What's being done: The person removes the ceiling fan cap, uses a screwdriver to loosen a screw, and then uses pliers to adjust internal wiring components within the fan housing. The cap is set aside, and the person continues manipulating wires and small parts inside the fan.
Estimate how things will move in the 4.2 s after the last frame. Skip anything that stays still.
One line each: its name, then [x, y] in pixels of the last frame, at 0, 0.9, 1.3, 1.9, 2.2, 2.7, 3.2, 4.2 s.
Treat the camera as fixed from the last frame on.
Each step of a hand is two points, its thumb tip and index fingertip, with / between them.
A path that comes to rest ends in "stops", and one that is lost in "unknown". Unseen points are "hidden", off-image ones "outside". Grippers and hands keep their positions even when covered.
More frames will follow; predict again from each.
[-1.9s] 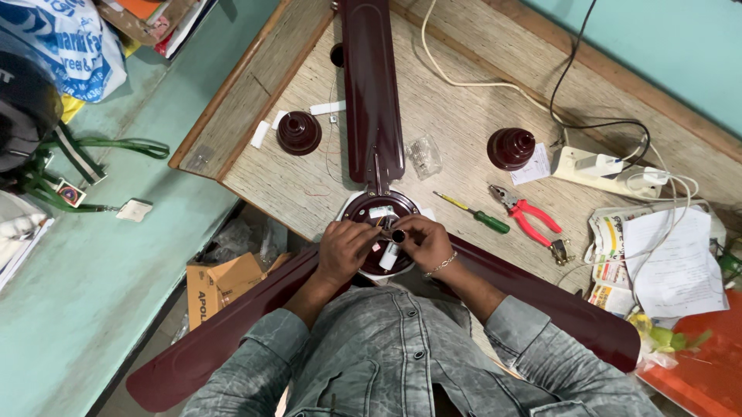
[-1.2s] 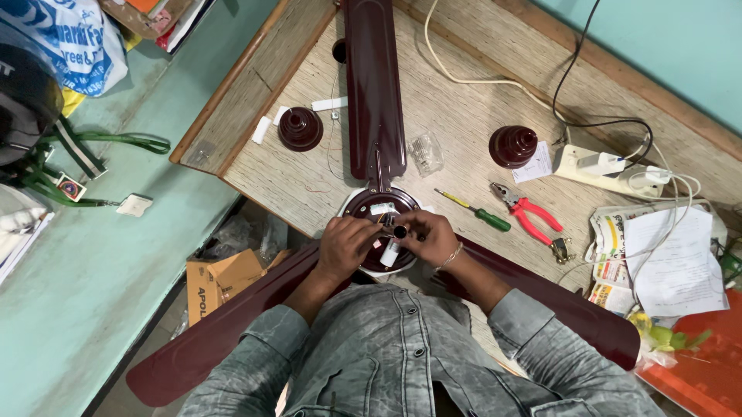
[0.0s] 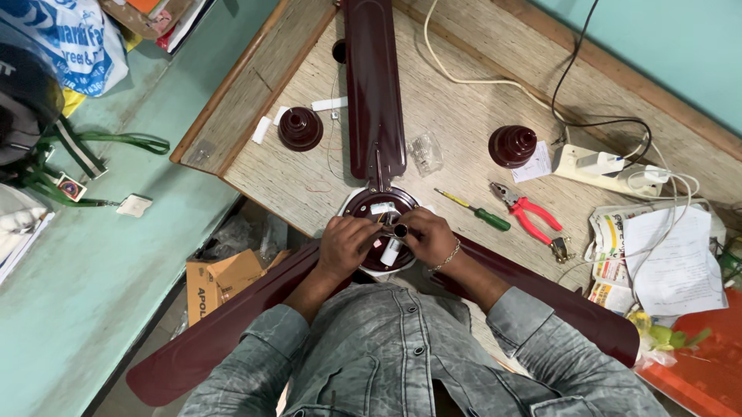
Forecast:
white cylindrical capacitor: [391, 251] [391, 251] [391, 251] [391, 251] [391, 251] [390, 246] [392, 239] [377, 240]
left hand: [379, 237]/[378, 222] [378, 237]/[378, 223] [378, 238]/[378, 222] [378, 237]/[377, 222] [379, 236]/[371, 221] [397, 253]/[387, 245] [398, 244]/[393, 243] [384, 247]/[378, 232]
right hand: [402, 233]/[399, 225] [398, 231]/[394, 226] [398, 232]/[395, 231] [410, 219]/[405, 215] [409, 239]/[404, 225] [406, 240]/[404, 226] [412, 220]/[402, 224] [399, 230]/[396, 238]

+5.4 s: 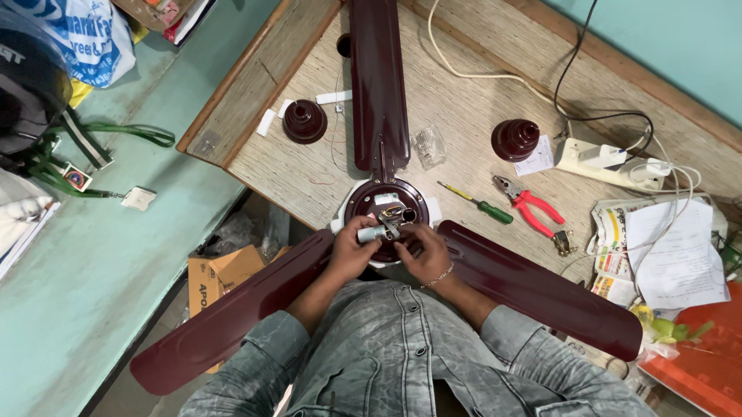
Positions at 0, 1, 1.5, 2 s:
left hand: [380, 239]/[378, 225] [383, 232]/[379, 225] [376, 237]/[361, 210] [376, 233]/[364, 211]
right hand: [399, 244]/[404, 229] [397, 257]/[392, 241] [403, 251]/[398, 240] [386, 254]/[383, 236]

